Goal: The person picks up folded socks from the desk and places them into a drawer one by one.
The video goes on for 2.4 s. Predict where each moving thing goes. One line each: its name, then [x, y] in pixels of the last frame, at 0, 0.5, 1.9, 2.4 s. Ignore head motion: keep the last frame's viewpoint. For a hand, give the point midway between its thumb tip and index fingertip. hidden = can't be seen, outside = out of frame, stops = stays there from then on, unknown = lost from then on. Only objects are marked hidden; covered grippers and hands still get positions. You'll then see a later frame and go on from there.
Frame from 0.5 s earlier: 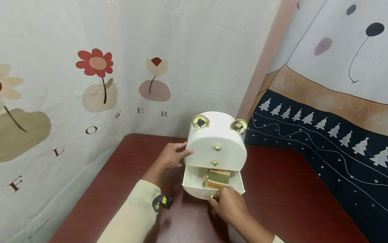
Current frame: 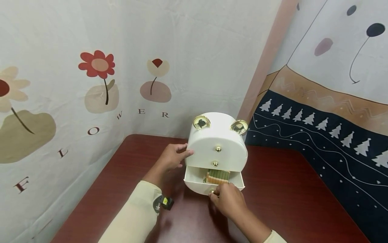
white drawer with gold knob: [209, 187] [209, 181] [209, 173] [209, 173]
right hand: [210, 201] [209, 193] [207, 183] [207, 183]

